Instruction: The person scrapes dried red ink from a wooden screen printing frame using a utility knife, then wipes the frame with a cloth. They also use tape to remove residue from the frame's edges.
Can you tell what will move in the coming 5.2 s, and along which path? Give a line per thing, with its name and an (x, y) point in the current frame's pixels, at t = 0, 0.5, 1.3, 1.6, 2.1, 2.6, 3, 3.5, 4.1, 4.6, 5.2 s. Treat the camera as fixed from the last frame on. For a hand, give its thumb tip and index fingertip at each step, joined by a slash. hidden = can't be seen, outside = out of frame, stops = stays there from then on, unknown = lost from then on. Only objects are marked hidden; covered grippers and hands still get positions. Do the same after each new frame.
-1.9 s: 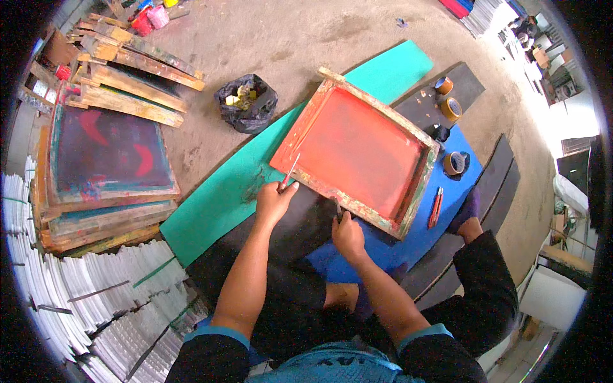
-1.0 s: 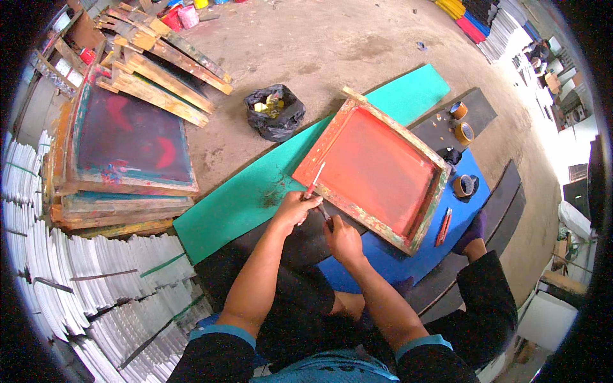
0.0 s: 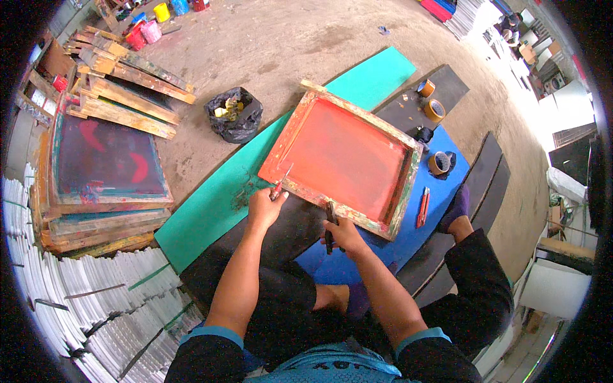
red-handled screwdriver: (280, 187) (288, 192) (267, 182) (232, 181) (264, 184) (273, 187) (280, 186) (273, 186) (248, 177) (249, 178) (268, 183)
black pliers: (330, 217) (330, 214) (290, 214) (304, 215) (326, 215) (326, 212) (325, 214) (292, 216) (271, 205) (311, 220) (321, 211)
left hand: (287, 193)/(276, 198) (294, 202)/(285, 199) (277, 192)/(273, 199) (241, 186)/(235, 196) (271, 188)/(260, 198) (281, 192)/(269, 202) (289, 193)/(281, 203) (281, 195)/(275, 204) (257, 186)/(255, 192) (258, 181)/(253, 191) (275, 188)/(268, 191)
right hand: (324, 222)/(325, 226) (324, 222)/(331, 225) (287, 224)/(294, 219) (298, 222)/(301, 223) (320, 218)/(323, 222) (321, 218)/(328, 221) (319, 218)/(326, 221) (289, 225)/(299, 225) (266, 215)/(276, 213) (305, 223)/(308, 229) (314, 218)/(320, 222)

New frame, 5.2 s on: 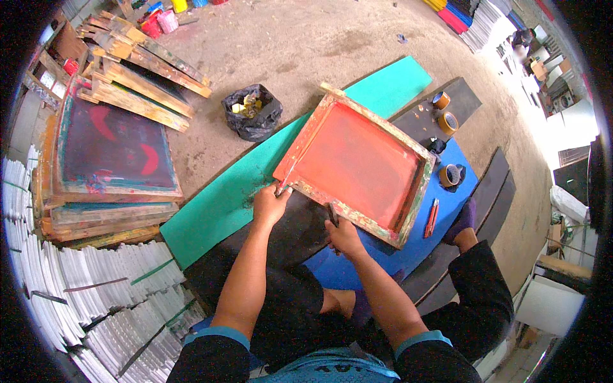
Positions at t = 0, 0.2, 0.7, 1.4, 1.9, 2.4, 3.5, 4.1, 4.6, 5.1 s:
red-handled screwdriver: (283, 184) (286, 185) (300, 186) (246, 176) (270, 178) (272, 179) (291, 184) (275, 177) (265, 177) (271, 180)
black pliers: (333, 215) (334, 216) (324, 221) (306, 218) (332, 220) (333, 222) (327, 214) (295, 213) (326, 219) (326, 209)
left hand: (290, 189)/(282, 191) (293, 190)/(285, 192) (309, 197)/(302, 208) (258, 182)/(254, 192) (278, 183)/(270, 195) (279, 184)/(273, 196) (298, 191)/(293, 202) (284, 188)/(281, 195) (273, 184)/(266, 188) (282, 186)/(275, 189)
right hand: (326, 221)/(331, 226) (330, 222)/(337, 222) (319, 227)/(328, 228) (298, 224)/(302, 223) (328, 217)/(325, 219) (328, 218)/(325, 220) (320, 220)/(325, 219) (291, 224)/(292, 216) (319, 221)/(320, 225) (322, 215)/(329, 220)

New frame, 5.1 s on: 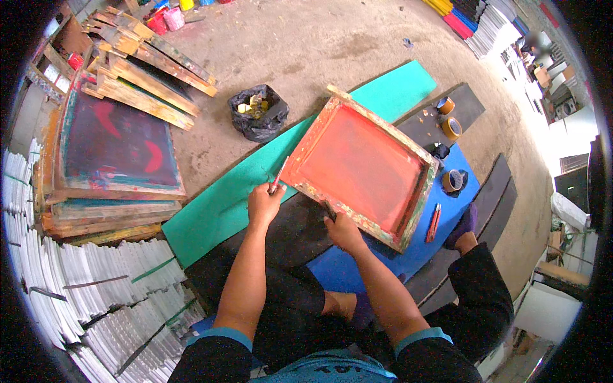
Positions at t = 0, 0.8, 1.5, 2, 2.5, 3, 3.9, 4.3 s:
red-handled screwdriver: (276, 181) (291, 185) (267, 176) (277, 179) (284, 181) (264, 176) (279, 180) (281, 180)
black pliers: (329, 212) (310, 211) (322, 215) (328, 209) (320, 211) (285, 209) (321, 214) (322, 211)
left hand: (286, 187)/(279, 190) (301, 195)/(296, 202) (273, 182)/(267, 189) (284, 185)/(279, 187) (293, 188)/(290, 195) (274, 186)/(270, 193) (285, 187)/(280, 186) (288, 186)/(282, 186)
right hand: (325, 218)/(333, 222) (305, 220)/(311, 221) (319, 213)/(315, 216) (319, 212)/(320, 216) (313, 218)/(320, 221) (279, 220)/(284, 221) (314, 218)/(316, 222) (315, 215)/(315, 220)

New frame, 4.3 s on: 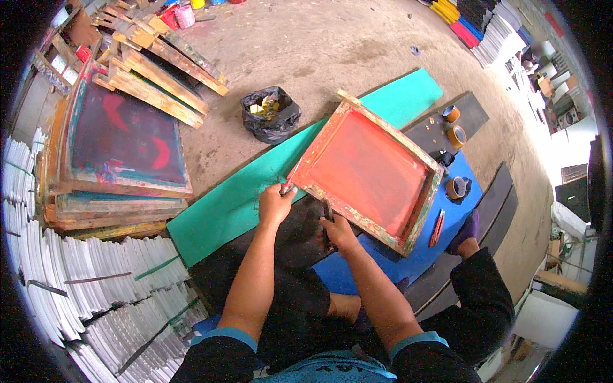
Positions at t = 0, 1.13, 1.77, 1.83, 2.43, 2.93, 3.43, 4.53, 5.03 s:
red-handled screwdriver: (288, 182) (299, 188) (256, 180) (260, 180) (284, 181) (289, 182) (300, 185) (287, 184) (289, 184)
black pliers: (328, 214) (317, 219) (313, 221) (318, 221) (331, 221) (327, 213) (313, 215) (323, 211) (322, 207)
left hand: (295, 189)/(289, 188) (308, 196)/(304, 201) (268, 185)/(260, 195) (273, 185)/(264, 194) (291, 189)/(284, 187) (296, 187)/(288, 193) (304, 194)/(299, 201) (293, 190)/(285, 192) (296, 190)/(288, 194)
right hand: (320, 218)/(320, 223) (312, 220)/(313, 228) (307, 218)/(301, 218) (315, 218)/(308, 219) (327, 212)/(321, 219) (323, 217)/(330, 222) (309, 221)/(317, 222) (316, 211)/(318, 215) (316, 212)/(324, 211)

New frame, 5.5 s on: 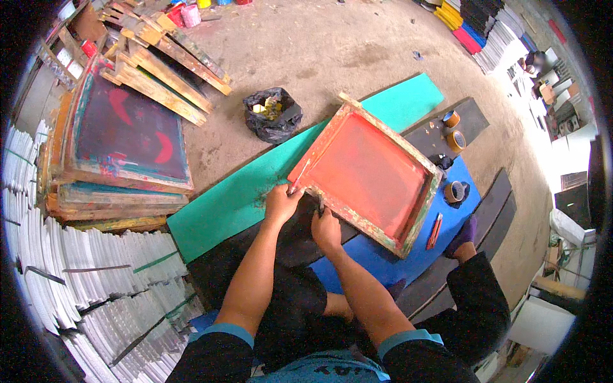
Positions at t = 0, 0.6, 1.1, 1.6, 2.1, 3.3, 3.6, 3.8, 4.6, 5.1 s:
red-handled screwdriver: (294, 185) (287, 182) (266, 181) (275, 181) (282, 180) (267, 176) (284, 178) (283, 179) (292, 183) (284, 183)
black pliers: (321, 207) (301, 211) (314, 213) (318, 209) (311, 203) (305, 211) (314, 209) (318, 214) (308, 207) (299, 211)
left hand: (302, 189)/(293, 193) (295, 191)/(291, 199) (272, 186)/(264, 194) (281, 186)/(272, 196) (290, 187)/(282, 197) (278, 180)/(271, 187) (290, 186)/(282, 188) (290, 186)/(281, 192) (299, 190)/(295, 199) (293, 191)/(292, 197)
right hand: (316, 210)/(323, 212) (298, 220)/(306, 220) (310, 209)/(308, 212) (310, 208)/(312, 201) (310, 209)/(316, 212) (302, 206)/(300, 209) (313, 204)/(310, 209) (313, 202)/(308, 209) (304, 214)/(312, 216) (293, 220)/(301, 220)

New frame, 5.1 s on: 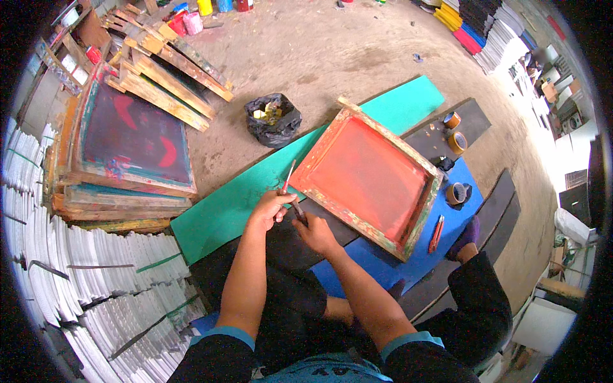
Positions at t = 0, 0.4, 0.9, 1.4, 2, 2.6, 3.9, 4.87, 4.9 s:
wooden screen printing frame with red mesh: (368, 179) (368, 179) (368, 179) (368, 178) (379, 174) (378, 168) stops
red-handled screwdriver: (285, 186) (256, 183) (308, 197) (416, 230) (431, 221) hidden hidden hidden hidden
black pliers: (300, 214) (302, 224) (338, 221) (420, 227) (433, 224) hidden hidden hidden hidden
left hand: (294, 194)/(293, 200) (266, 190)/(260, 197) (317, 202)/(322, 206) (376, 240)/(374, 219) (390, 235)/(392, 218) (357, 231)/(355, 210) (240, 171)/(245, 172) (265, 180)/(265, 186) (264, 181)/(265, 188)
right hand: (294, 222)/(303, 223) (297, 230)/(305, 229) (325, 227)/(335, 222) (409, 229)/(412, 229) (431, 226)/(432, 228) (416, 223)/(433, 213) (264, 220)/(284, 185) (281, 225)/(282, 205) (281, 226)/(282, 206)

